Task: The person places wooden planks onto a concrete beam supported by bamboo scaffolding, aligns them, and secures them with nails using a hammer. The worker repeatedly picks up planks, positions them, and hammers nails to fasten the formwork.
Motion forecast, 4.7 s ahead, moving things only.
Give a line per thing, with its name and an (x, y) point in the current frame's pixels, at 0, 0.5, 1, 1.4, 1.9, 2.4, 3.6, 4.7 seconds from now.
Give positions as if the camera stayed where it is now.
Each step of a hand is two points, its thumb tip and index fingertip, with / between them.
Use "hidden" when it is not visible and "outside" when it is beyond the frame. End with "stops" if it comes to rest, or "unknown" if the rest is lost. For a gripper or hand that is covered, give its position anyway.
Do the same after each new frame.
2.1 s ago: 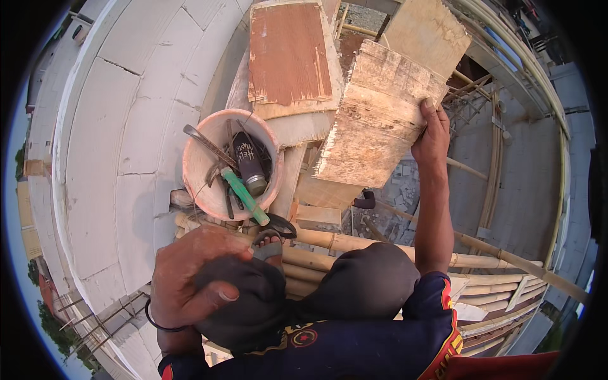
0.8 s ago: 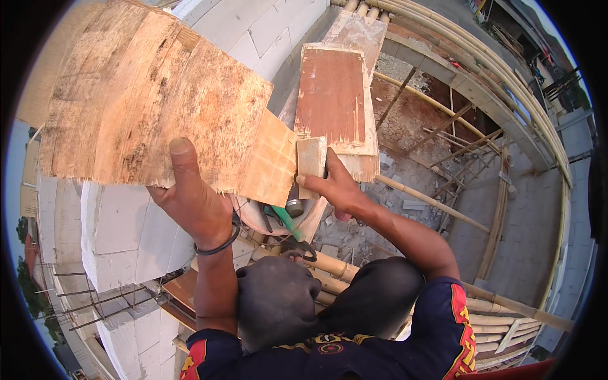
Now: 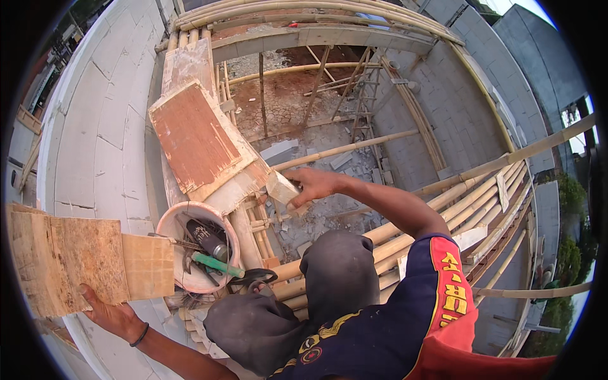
weathered stained plywood piece: (81, 261) (84, 241) (128, 321) hidden hidden hidden outside outside
long pale plywood strip: (144, 266) (163, 270) (93, 259) (85, 295) hidden hidden hidden outside
left hand: (81, 283)/(72, 281) (97, 274)/(82, 264) (145, 340)/(135, 331) outside unknown
right hand: (294, 206)/(287, 186) (338, 120)/(342, 108) (224, 228)/(205, 214) (126, 283)/(123, 250) (80, 340)/(104, 335) unknown

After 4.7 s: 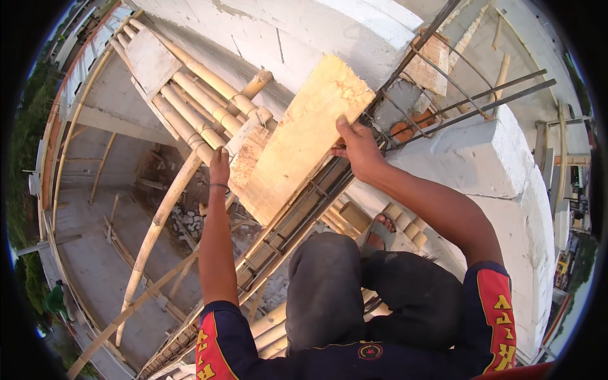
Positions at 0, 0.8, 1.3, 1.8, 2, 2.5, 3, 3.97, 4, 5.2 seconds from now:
weathered stained plywood piece: (247, 161) (259, 156) stops
long pale plywood strip: (302, 138) (281, 161) (281, 161) (281, 161) (267, 159) (261, 164) (308, 115) hidden (584, 126) (495, 79)
left hand: (225, 148)/(222, 146) (326, 231)/(327, 208) (351, 226)/(348, 202) (261, 176)/(252, 172) (223, 193)/(213, 207) (210, 203)/(217, 199) (187, 198)/(201, 179) outside outside (360, 5)/outside

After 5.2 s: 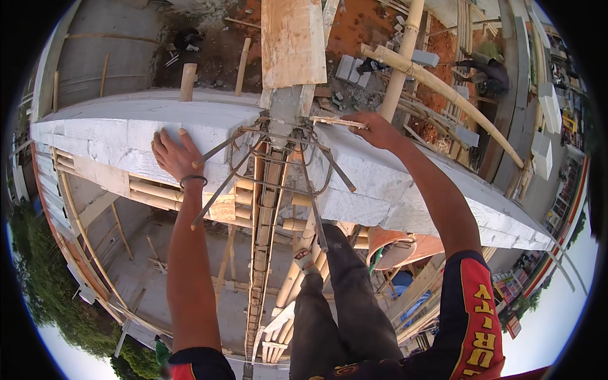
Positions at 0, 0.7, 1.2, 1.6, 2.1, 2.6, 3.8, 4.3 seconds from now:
long pale plywood strip: (334, 122) (338, 123) (356, 121) (351, 114) (349, 109) (339, 108) (337, 102) (386, 100)
left hand: (182, 130)/(162, 129) (181, 134)/(161, 132) (169, 138)/(151, 137) (161, 75)/(162, 72) (311, 126)/(298, 133) (284, 110)/(283, 110) (290, 122)/(298, 116) (318, 105)/(323, 87)
right hand: (353, 131)/(343, 119) (348, 146)/(339, 134) (335, 150)/(327, 137) (330, 147)/(325, 133) (330, 148)/(326, 134) (342, 140)/(339, 136) (355, 125)/(352, 122) (416, 138)/(416, 140)

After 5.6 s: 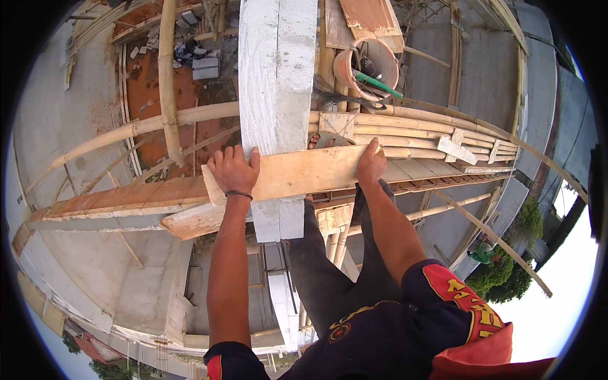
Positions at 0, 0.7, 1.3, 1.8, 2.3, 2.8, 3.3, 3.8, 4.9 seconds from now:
long pale plywood strip: (295, 173) (282, 183) (287, 183) (326, 167) (309, 164) (295, 166) (266, 179) (264, 190) (202, 201)
jagged pale plywood offcut: hidden hidden hidden hidden hidden hidden hidden (351, 143) (272, 115)
left hand: (256, 148)/(241, 156) (253, 154)/(239, 167) (259, 155)/(239, 159) (214, 175)/(217, 179) (214, 182)/(211, 188) (203, 167)/(208, 174) (205, 158)/(216, 168) (249, 209)/(231, 225) (203, 223)/(209, 216)
right hand: (375, 139)/(376, 150) (348, 133)/(339, 141) (343, 120)/(334, 129) (449, 185)/(424, 149) (413, 170)/(409, 160) (379, 135)/(368, 144) (307, 127)/(290, 136) (370, 142)/(390, 135) (202, 192)/(219, 174)

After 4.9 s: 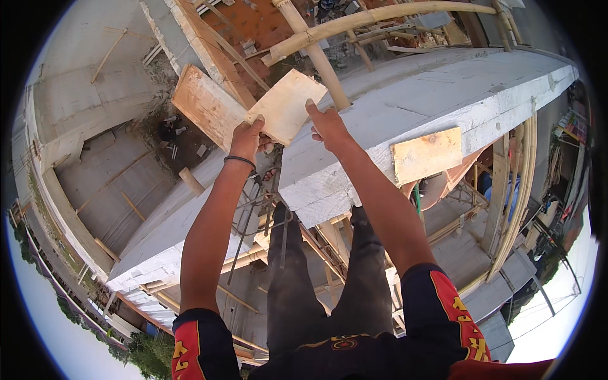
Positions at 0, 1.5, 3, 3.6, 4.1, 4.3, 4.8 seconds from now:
long pale plywood strip: (287, 106) (284, 118) (284, 142) (281, 142) (279, 146) stops
left hand: (263, 118)/(265, 121) (265, 125)/(272, 123) (276, 165)/(276, 158) (269, 160)/(270, 143) (266, 158)/(269, 141) (264, 159)/(270, 140) (258, 159)/(271, 141)
right hand: (306, 103)/(319, 113) (278, 94)/(284, 97) (289, 143)/(292, 140) (285, 155)/(291, 148) (285, 151)/(287, 146) (284, 150)/(288, 146) (287, 146)/(286, 144)

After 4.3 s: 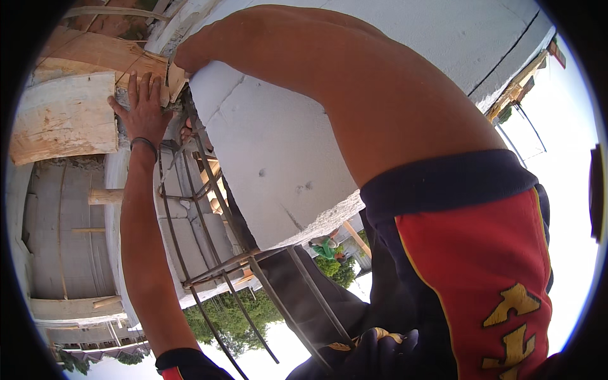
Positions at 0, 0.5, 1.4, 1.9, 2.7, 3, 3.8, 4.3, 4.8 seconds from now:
long pale plywood strip: (175, 81) (172, 79) (135, 20) (205, 32) (81, 124) (60, 145) (61, 144) (56, 144) (123, 75)
green-handled hammer: hidden hidden (416, 73) (416, 73) (394, 61) (388, 59) (408, 56) (408, 72) (408, 72)
metal pry bar: hidden hidden hidden hidden (405, 41) (405, 41) (405, 41) (401, 41) (440, 56)
left hand: (163, 114)/(157, 80) (155, 122)/(160, 79) (99, 113)/(92, 107) (238, 120)/(192, 116) (142, 145)/(119, 141) (115, 162)/(103, 152) (115, 167)/(102, 159) (128, 173)/(105, 160) (184, 138)/(150, 133)
right hand: (189, 80)/(191, 68) (189, 69)/(186, 65) (559, 134)/(551, 122) (422, 89)/(418, 90) (404, 75)/(401, 79) (392, 77)/(396, 78) (411, 65)/(409, 65) (408, 45)/(408, 41) (435, 69)/(434, 69)

